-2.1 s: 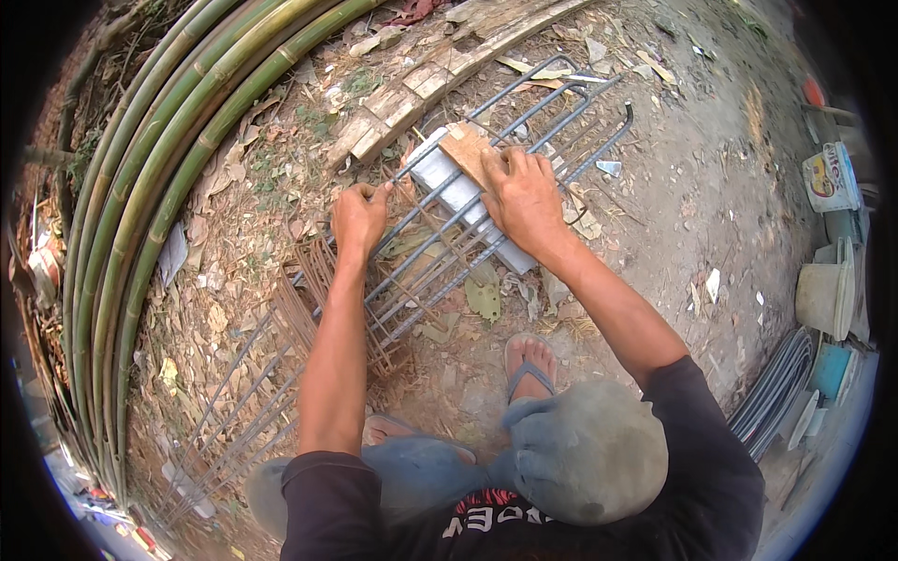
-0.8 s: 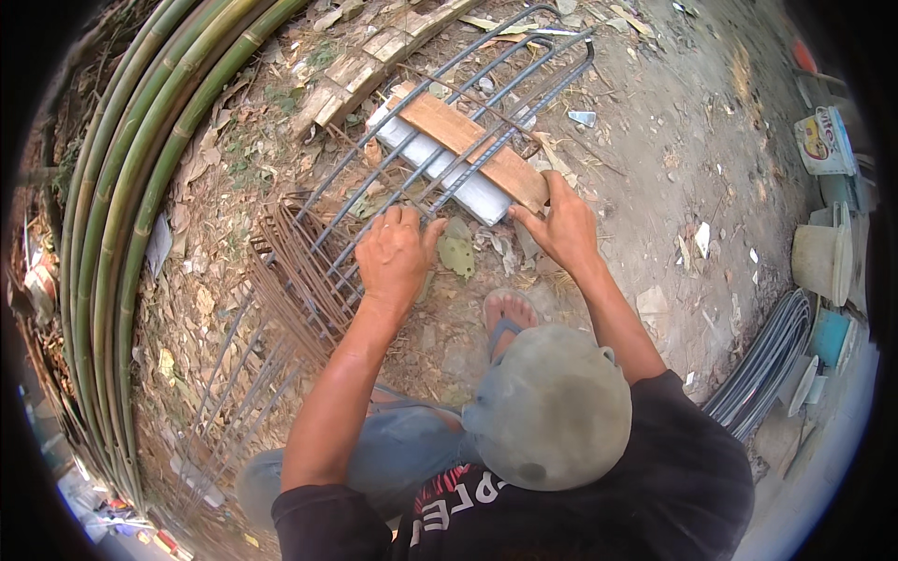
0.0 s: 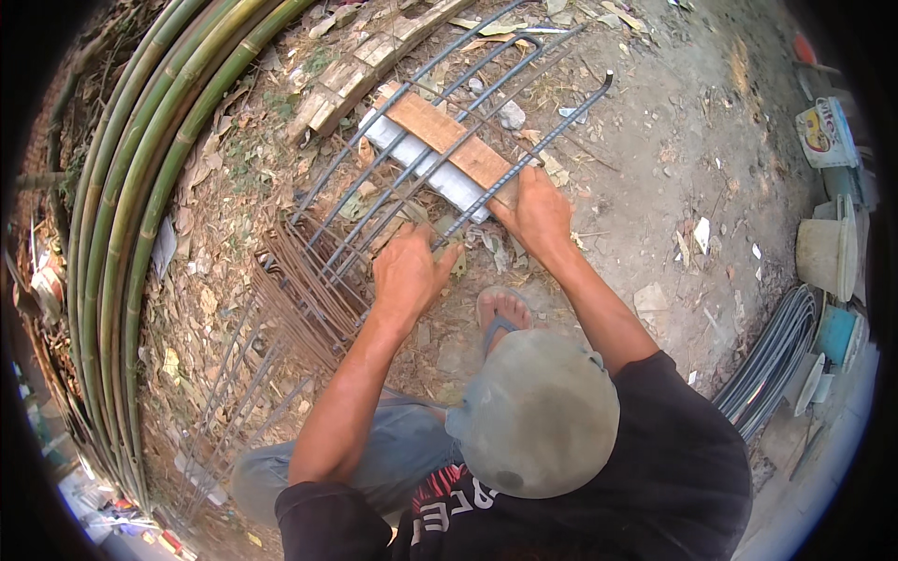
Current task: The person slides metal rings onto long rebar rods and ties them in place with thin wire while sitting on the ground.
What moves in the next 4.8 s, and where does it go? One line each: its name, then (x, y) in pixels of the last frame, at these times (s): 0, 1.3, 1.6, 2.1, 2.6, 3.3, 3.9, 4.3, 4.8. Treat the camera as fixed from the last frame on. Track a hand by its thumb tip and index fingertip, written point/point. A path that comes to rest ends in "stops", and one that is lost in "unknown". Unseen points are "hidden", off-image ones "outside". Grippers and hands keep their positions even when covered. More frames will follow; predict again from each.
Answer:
wooden plank: (449, 143) (434, 157) stops
ribbed hooked rebar rod: (368, 311) (369, 287) (372, 292) (372, 292) (372, 292) (357, 297) (344, 316) (335, 365) (335, 365)
smooth hooked rebar rod: (295, 217) (295, 217) (295, 217) (295, 217) (295, 217) (287, 211) (293, 224) (268, 303) (268, 303)
left hand: (458, 249)/(429, 244) (390, 162)/(389, 204) (379, 155)/(393, 195) (383, 156)/(386, 201) (377, 202)/(387, 211) (316, 149)/(309, 151) (347, 148)/(338, 146) (303, 154)/(291, 156) (275, 316)/(274, 341)
right hand: (491, 202)/(524, 175) (488, 215)/(516, 229) (492, 246)/(526, 216) (481, 226)/(510, 220) (540, 181)/(553, 159) (545, 124)/(539, 133) (566, 120)/(562, 142) (536, 245)/(534, 246) (356, 262)/(352, 235)

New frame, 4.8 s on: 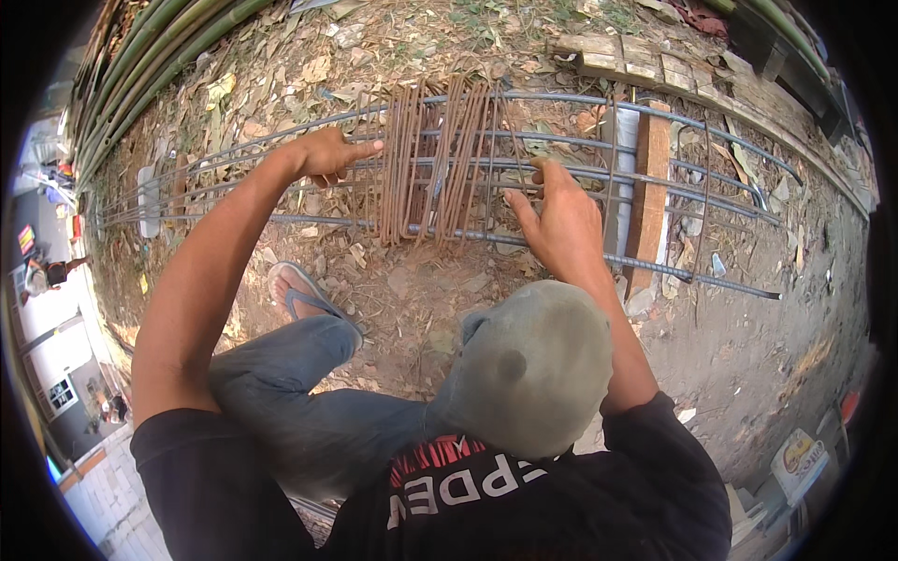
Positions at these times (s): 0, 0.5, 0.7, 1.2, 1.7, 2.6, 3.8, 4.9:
bunch of rusty metal rings: (435, 161) (397, 166) (364, 173) (373, 164) (296, 172) (321, 177) (280, 174) (245, 182)
rusty rectangular metal ring: hidden hidden hidden hidden hidden (556, 187) (541, 175) (541, 175)
rusty rectangular metal ring: hidden hidden hidden hidden hidden hidden (348, 174) (263, 176)
left hand: (390, 145)/(353, 158) (403, 144)/(388, 181) (419, 145)/(428, 177) (436, 169)/(446, 170) (333, 159)/(351, 165) (331, 157)/(345, 161) (288, 169)/(297, 173) (314, 176)/(330, 177)
right hand: (527, 192)/(544, 170) (481, 198)/(504, 179) (497, 172)/(499, 174) (450, 166)/(464, 176) (358, 172)/(380, 175) (535, 182)/(543, 190) (416, 170)/(431, 183) (321, 177)/(333, 182)

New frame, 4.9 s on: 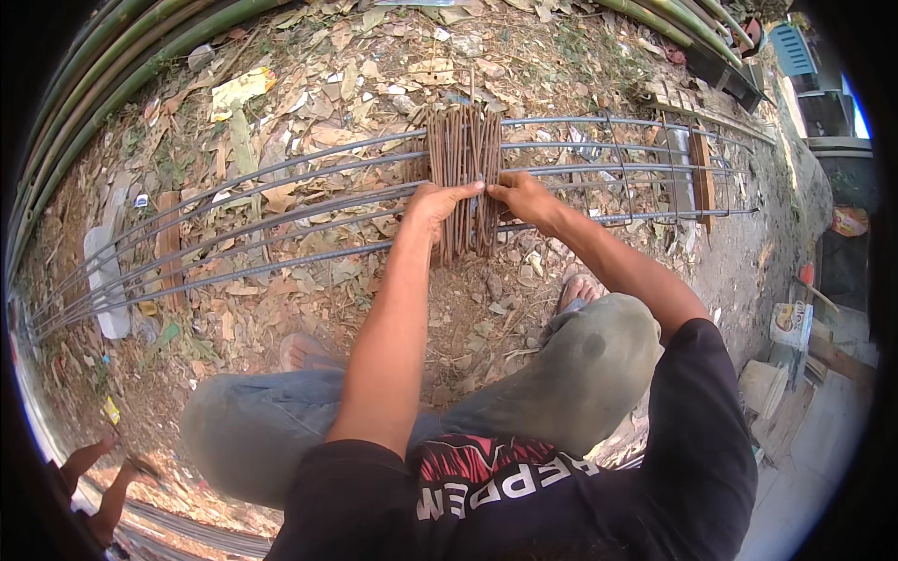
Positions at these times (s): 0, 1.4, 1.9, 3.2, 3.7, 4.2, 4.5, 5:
bunch of rusty metal rings: (463, 180) (308, 201) (303, 207) (323, 202) (307, 200) (285, 209) (292, 205) (298, 207)
rusty rectangular metal ring: hidden (566, 171) (615, 162) hidden hidden hidden hidden hidden
rusty rectangular metal ring: hidden hidden hidden hidden (364, 215) (333, 217) (328, 236) (341, 205)
left hand: (485, 185)/(453, 193) (315, 201)/(313, 203) (310, 205)/(311, 207) (343, 189)/(347, 196) (338, 197)/(331, 211) (306, 203)/(315, 205) (315, 203)/(323, 206) (324, 209)/(324, 211)
right hand: (486, 186)/(485, 193) (570, 171)/(576, 169) (549, 177)/(561, 162) (348, 211)/(354, 207) (366, 218)/(373, 215) (335, 207)/(349, 200) (320, 258)/(336, 252) (358, 226)/(366, 228)

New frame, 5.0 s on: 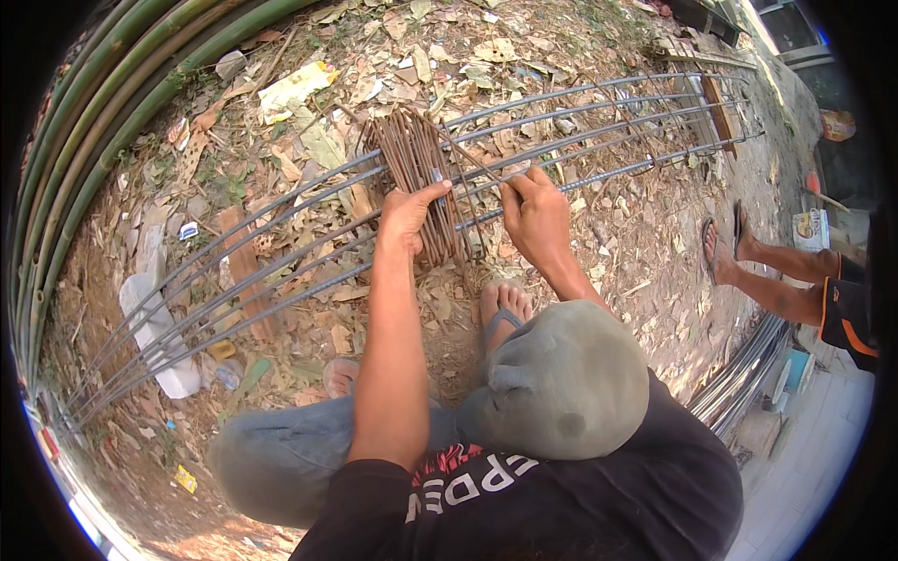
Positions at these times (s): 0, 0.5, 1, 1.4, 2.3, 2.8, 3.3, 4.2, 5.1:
bunch of rusty metal rings: (418, 185) (420, 181) (409, 182) (365, 192) (346, 207) stops
rusty rectangular metal ring: (480, 171) (476, 184) (475, 194) (477, 180) (478, 185) (485, 177) (480, 182) stops
left hand: (446, 183)/(437, 188) (450, 186)/(445, 192) (430, 178)/(426, 186) (378, 180)/(388, 188) (457, 175)/(442, 174) (423, 155)/(413, 160) (431, 155)/(429, 164) (425, 144)/(411, 131) (427, 161)/(389, 140)
right hand: (504, 187)/(508, 189) (482, 155)/(491, 159) (477, 166)/(489, 171) (494, 159)/(500, 165) (481, 152)/(483, 165) (500, 162)/(500, 170) (487, 166)/(490, 179) (493, 172)/(500, 184) (481, 178)/(488, 181)

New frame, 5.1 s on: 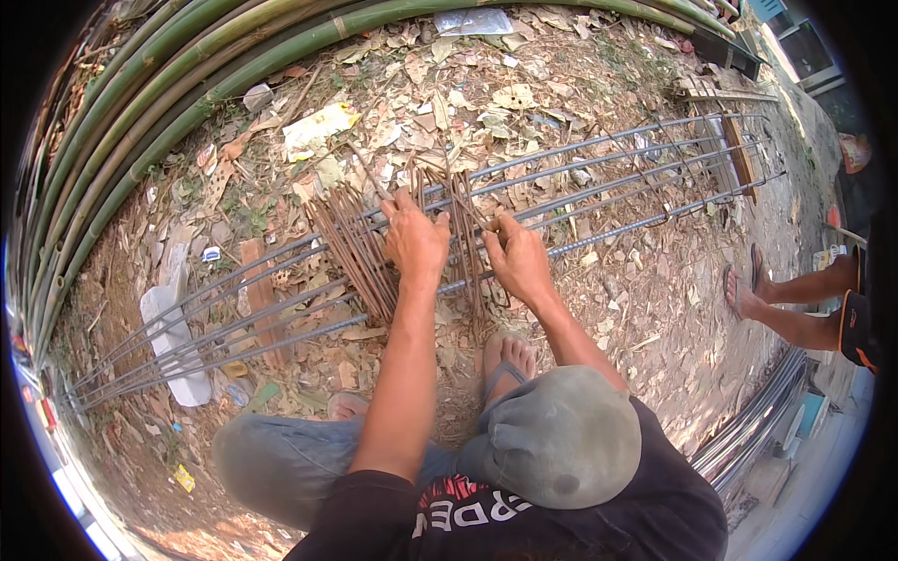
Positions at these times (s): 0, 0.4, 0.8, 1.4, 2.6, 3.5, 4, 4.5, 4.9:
bunch of rusty metal rings: (358, 252) (351, 249) (348, 256) (348, 256) (348, 256) (352, 259) (356, 251) (382, 247) (381, 248)
rusty rectangular metal ring: (484, 236) (466, 261) (484, 231) (488, 223) (473, 240) (526, 210) (566, 214) (595, 203) (599, 197)
left hand: (435, 214)/(399, 192) (381, 207)/(355, 199) (432, 205)/(408, 211) (414, 195)/(412, 203) (410, 196)/(389, 200) (367, 210)/(340, 200) (431, 197)/(413, 204) (415, 221)/(402, 227) (406, 232)/(388, 240)
right hand: (487, 234)/(494, 235) (464, 269)/(468, 259) (508, 229)/(506, 221) (508, 228)/(508, 225) (477, 228)/(477, 232) (527, 207)/(520, 211) (536, 246)/(543, 240) (599, 221)/(607, 217) (597, 206)/(598, 201)

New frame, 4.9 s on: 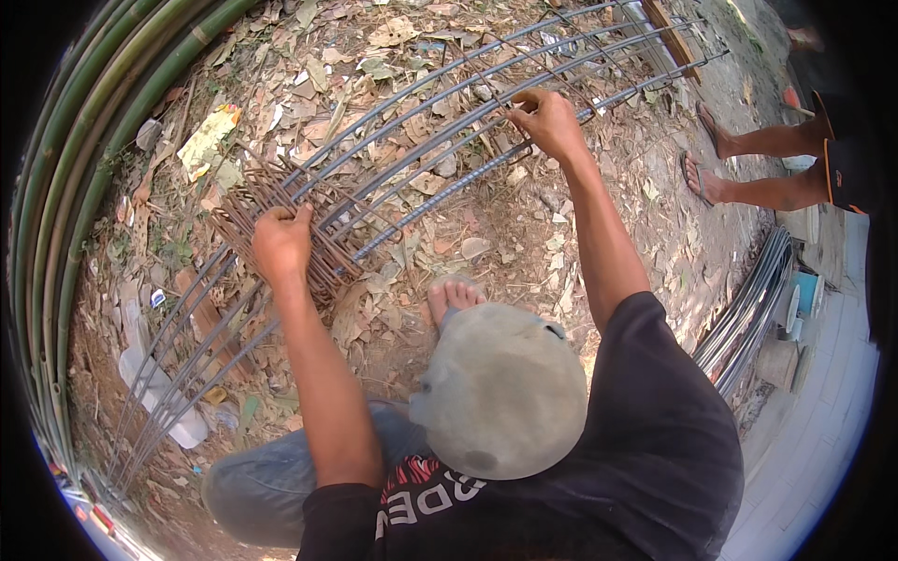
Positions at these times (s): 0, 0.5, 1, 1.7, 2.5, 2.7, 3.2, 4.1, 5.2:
bunch of rusty metal rings: (281, 236) (270, 250) (268, 240) (266, 251) (226, 299) (219, 300) stops
rusty rectangular metal ring: hidden (318, 243) (418, 142) (412, 139) hidden hidden hidden hidden hidden
rusty rectangular metal ring: hidden hidden hidden hidden (253, 297) (280, 284) (313, 260) (268, 281) (366, 188)
left hand: (308, 207)/(295, 221) (276, 228)/(269, 240) (319, 217)/(309, 223) (259, 233)/(246, 266) (224, 268)/(219, 274) (223, 274)/(222, 278) (211, 277)/(218, 275) (200, 286)/(204, 286) (203, 285)/(204, 290)
right hand: (508, 116)/(509, 111) (328, 257)/(336, 248) (436, 154)/(439, 156) (312, 255)/(322, 230) (246, 305)/(256, 285) (282, 287)/(286, 280) (316, 263)/(323, 259) (283, 287)/(291, 279) (367, 189)/(376, 184)

